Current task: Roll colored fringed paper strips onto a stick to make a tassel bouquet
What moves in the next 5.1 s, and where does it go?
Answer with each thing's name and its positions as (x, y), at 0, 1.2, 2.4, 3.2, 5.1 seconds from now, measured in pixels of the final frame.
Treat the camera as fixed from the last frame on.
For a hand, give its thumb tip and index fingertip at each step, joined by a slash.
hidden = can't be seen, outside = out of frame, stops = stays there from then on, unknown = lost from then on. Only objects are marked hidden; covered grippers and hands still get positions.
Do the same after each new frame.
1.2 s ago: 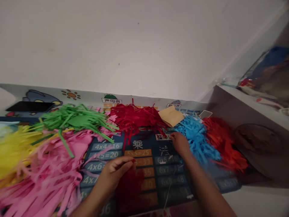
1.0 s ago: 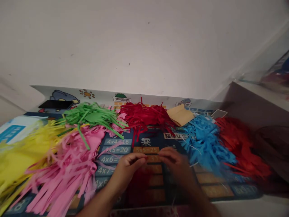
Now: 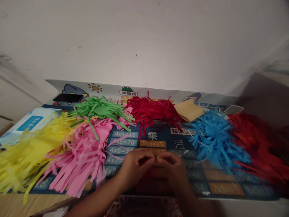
red fringed paper strip: (147, 174) (148, 178) (144, 169) (143, 179) hidden
thin white stick: (183, 181) (183, 181) (183, 181) (154, 159) hidden
left hand: (153, 159)/(155, 162) (154, 168)/(156, 166) (149, 161)/(149, 162) (149, 161)/(147, 158) (107, 143)/(105, 141)
right hand: (157, 160)/(159, 158) (157, 165)/(156, 167) (188, 136)/(188, 136) (157, 163)/(157, 164) unknown

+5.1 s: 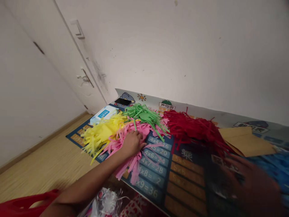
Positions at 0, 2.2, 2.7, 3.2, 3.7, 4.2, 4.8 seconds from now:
pink fringed paper strip: (135, 151) (199, 168) (197, 179) (191, 169) (184, 173) (184, 172) (182, 171)
left hand: (146, 142)/(144, 139) (179, 177)/(189, 178) (188, 195)/(191, 182) unknown

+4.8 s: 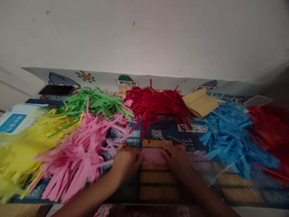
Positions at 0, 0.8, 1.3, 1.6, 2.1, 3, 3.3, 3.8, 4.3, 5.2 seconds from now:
pink fringed paper strip: (154, 156) (160, 155) (155, 154) (153, 156) (153, 153) (154, 151) (153, 150) stops
left hand: (141, 154)/(137, 159) (144, 158)/(145, 159) (145, 158)/(145, 160) (141, 160)/(143, 160) (140, 148)/(135, 154) (146, 153)/(145, 154) (140, 152)/(141, 153) (141, 147)/(138, 151) (146, 152)/(148, 153) (143, 147)/(141, 148)
right hand: (162, 148)/(163, 152) (175, 145)/(176, 143) unknown

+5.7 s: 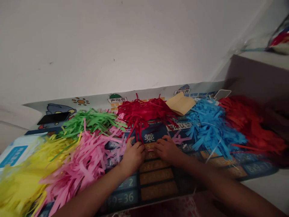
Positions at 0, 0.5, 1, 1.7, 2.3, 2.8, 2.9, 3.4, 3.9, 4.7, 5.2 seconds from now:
pink fringed paper strip: (150, 150) (166, 208) (157, 200) (141, 183) (142, 199) (142, 205) (141, 205) (145, 203) (145, 205) (155, 191) (156, 175)
left hand: (146, 150)/(147, 152) (145, 183)/(155, 179) (155, 179)/(160, 178) (143, 167)/(146, 171) (150, 166)/(152, 168) (151, 172)/(152, 174) (151, 172)/(152, 175) (153, 174)/(155, 175) (157, 181)/(155, 177) (155, 184)/(159, 187) (155, 176)/(158, 176)
right hand: (153, 150)/(155, 152) (153, 184)/(154, 187) (155, 179)/(157, 177) (178, 128)/(174, 125) (164, 155)/(163, 155) (157, 170)/(157, 170) (157, 170)/(157, 170) (158, 172)/(156, 172) (157, 177)/(157, 174) (161, 181)/(162, 186) (157, 177)/(160, 182)

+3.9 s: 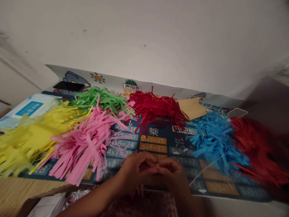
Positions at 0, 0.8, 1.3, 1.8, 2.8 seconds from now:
pink fringed paper strip: (141, 187) (155, 177) (156, 165) (152, 171) (143, 184)
left hand: (157, 170)/(155, 166) (156, 172)/(159, 175) (156, 165)/(158, 167) unknown
right hand: (156, 167)/(157, 164) (162, 171)/(162, 175) (159, 166)/(160, 172) (220, 134)/(221, 135) (229, 136)/(225, 138)

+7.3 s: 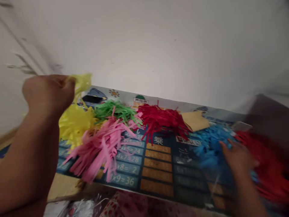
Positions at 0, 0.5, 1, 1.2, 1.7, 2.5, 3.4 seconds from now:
yellow fringed paper strip: hidden (157, 159) (165, 166) (156, 167) (156, 167) (154, 160) (158, 157)

